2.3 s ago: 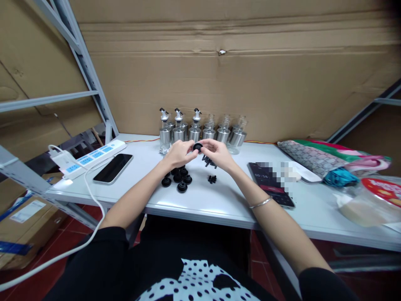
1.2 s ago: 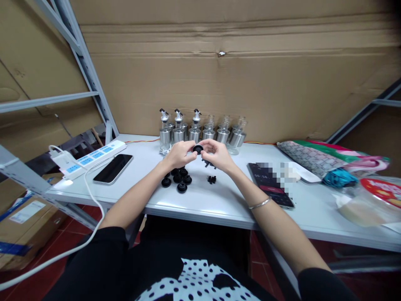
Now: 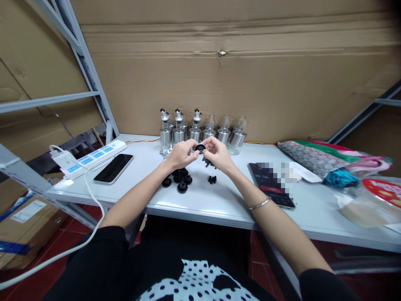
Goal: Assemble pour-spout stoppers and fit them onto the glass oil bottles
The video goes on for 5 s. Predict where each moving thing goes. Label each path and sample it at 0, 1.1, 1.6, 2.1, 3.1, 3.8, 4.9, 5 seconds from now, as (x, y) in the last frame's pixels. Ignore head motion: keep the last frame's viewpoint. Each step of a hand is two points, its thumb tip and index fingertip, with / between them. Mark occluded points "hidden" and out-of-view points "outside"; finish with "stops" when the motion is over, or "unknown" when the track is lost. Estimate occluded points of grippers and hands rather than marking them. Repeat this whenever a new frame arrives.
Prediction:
silver and black pour-spout stopper: (200, 149) (200, 144) (193, 146) (189, 147) (192, 149) (195, 151) stops
black spout lever cap: hidden hidden hidden (213, 159) (205, 147) (200, 149) hidden hidden
left hand: (198, 152)/(196, 152) (201, 147)/(205, 141) (199, 148)/(198, 144) (192, 139)/(190, 142) (198, 141)/(195, 144) (201, 151)/(199, 149) stops
right hand: (202, 151)/(203, 147) (201, 146)/(206, 145) (198, 151)/(195, 149) (215, 161)/(212, 160) (209, 150)/(210, 149) (202, 149)/(201, 149) stops

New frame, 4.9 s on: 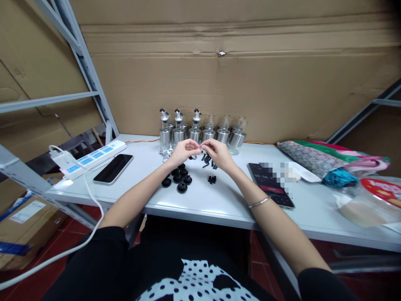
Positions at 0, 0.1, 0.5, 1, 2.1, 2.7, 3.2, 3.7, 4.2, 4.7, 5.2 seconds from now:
silver and black pour-spout stopper: (195, 153) (195, 154) (195, 154) (195, 155) (195, 145) (196, 145) (199, 151) (198, 145) (198, 147) (196, 146) (198, 144)
left hand: (203, 153)/(198, 148) (203, 153)/(199, 149) (203, 154)/(199, 148) (203, 152)/(201, 148) (199, 146)/(194, 136) (202, 149)/(196, 139) (200, 149)/(198, 143) (201, 151)/(199, 138) (199, 149)/(201, 141) (197, 147)/(198, 141) (199, 144)/(194, 140)
right hand: (202, 147)/(201, 149) (202, 146)/(201, 148) (200, 148)/(203, 149) (200, 150)/(199, 148) (202, 147)/(199, 143) (199, 148)/(200, 149) (202, 146)/(200, 148) (201, 143)/(204, 152) (200, 145)/(204, 155) (194, 154)/(199, 145) (198, 149)/(197, 139)

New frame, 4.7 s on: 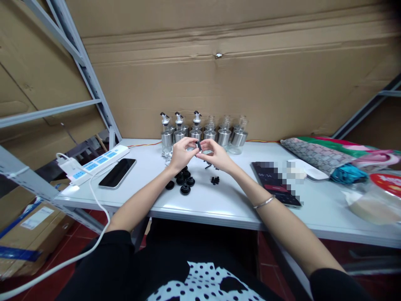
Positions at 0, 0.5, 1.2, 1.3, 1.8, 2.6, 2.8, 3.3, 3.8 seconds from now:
silver and black pour-spout stopper: (197, 147) (199, 145) (205, 149) (206, 149) (208, 149) (208, 149) (209, 148) (208, 150) (209, 152)
left hand: (198, 149)/(199, 142) (200, 145)/(196, 142) (204, 148)/(203, 149) (205, 149)/(204, 151) (206, 150)/(205, 155) (205, 147)/(202, 157) (204, 146)/(203, 156) (205, 148)/(200, 159) (204, 145)/(204, 160)
right hand: (196, 155)/(200, 147) (200, 151)/(198, 140) (208, 142)/(203, 144) (208, 140)/(205, 144) (211, 137)/(209, 142) (199, 151)/(204, 143) (199, 151)/(205, 141) (199, 152)/(205, 145) (200, 156)/(208, 147)

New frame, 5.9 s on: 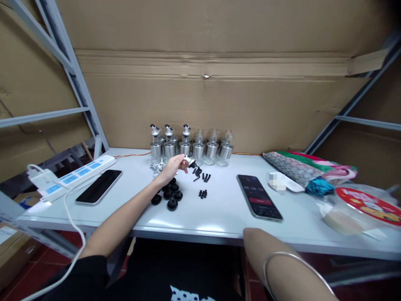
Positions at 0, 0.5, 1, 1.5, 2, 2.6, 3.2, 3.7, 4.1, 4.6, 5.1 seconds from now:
silver and black pour-spout stopper: (189, 161) (191, 164) (187, 162) (194, 157) (217, 144) (232, 140) (217, 147) (212, 148) (205, 158) (202, 168) (201, 170)
black spout lever cap: hidden hidden hidden hidden (216, 138) (235, 135) (222, 141) (219, 140) (213, 150) (211, 157) (204, 163)
steel-sleeved glass oil bottle: (198, 150) (198, 150) (198, 150) (198, 150) (198, 150) (199, 151) (193, 188) (196, 193) (195, 195) (194, 199) (193, 200)
left hand: (188, 153)/(183, 165) (190, 155)/(186, 166) (188, 155)/(187, 164) (189, 154)/(190, 162) (198, 142)/(198, 134) (206, 139)/(207, 137) (203, 168)/(203, 163) (203, 177)/(203, 170) (201, 182)/(195, 166) (203, 190)/(192, 168) (202, 185)/(200, 163)

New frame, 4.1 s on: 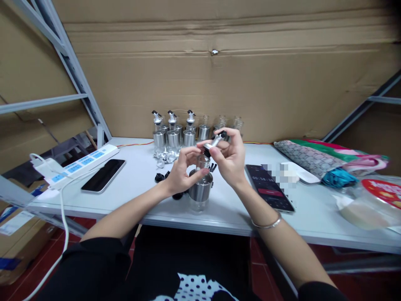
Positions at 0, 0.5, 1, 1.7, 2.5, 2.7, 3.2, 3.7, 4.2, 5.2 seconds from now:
silver and black pour-spout stopper: (212, 145) (209, 155) (207, 159) (205, 163) (216, 130) (217, 90) (212, 116) (207, 120) stops
black spout lever cap: (222, 135) (219, 143) (212, 150) (205, 153) (224, 115) (223, 73) (214, 109) (208, 113) stops
steel-sleeved glass oil bottle: (200, 186) (200, 190) (198, 191) (197, 192) (212, 168) (209, 128) (207, 138) stops
left hand: (207, 171)/(201, 154) (210, 179)/(198, 156) (209, 175)/(206, 151) (208, 178)/(204, 158) (217, 149)/(209, 131) (218, 107)/(212, 90) (213, 124)/(211, 114) (205, 134)/(202, 118) (191, 188)/(186, 181) (181, 154)/(181, 155)
right hand: (210, 145)/(215, 135) (213, 146)/(207, 141) (223, 149)/(205, 149) (214, 149)/(201, 154) (260, 131)/(239, 128) (256, 126)/(242, 127) (245, 126)/(233, 128) (211, 144)/(211, 141) (209, 142)/(207, 144) (211, 141)/(212, 142)

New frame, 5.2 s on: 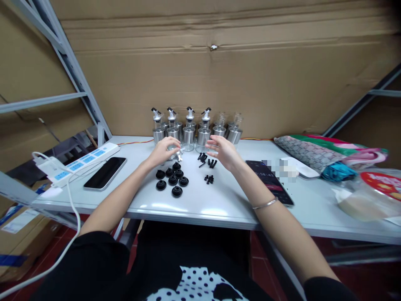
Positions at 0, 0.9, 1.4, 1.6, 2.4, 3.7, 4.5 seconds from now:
silver pour spout: (177, 153) (192, 149) (192, 148) (193, 151) stops
left hand: (181, 151)/(182, 152) (190, 154)/(189, 153) (191, 155)/(190, 151) (192, 157)/(193, 148) (196, 164)/(192, 154) (195, 163)/(198, 156) (196, 163)/(198, 155)
right hand: (211, 137)/(212, 138) (196, 150)/(197, 149) (195, 149)/(194, 149) (196, 148)/(196, 150) (198, 146)/(197, 146) (200, 175)/(198, 176) (196, 161)/(200, 161)

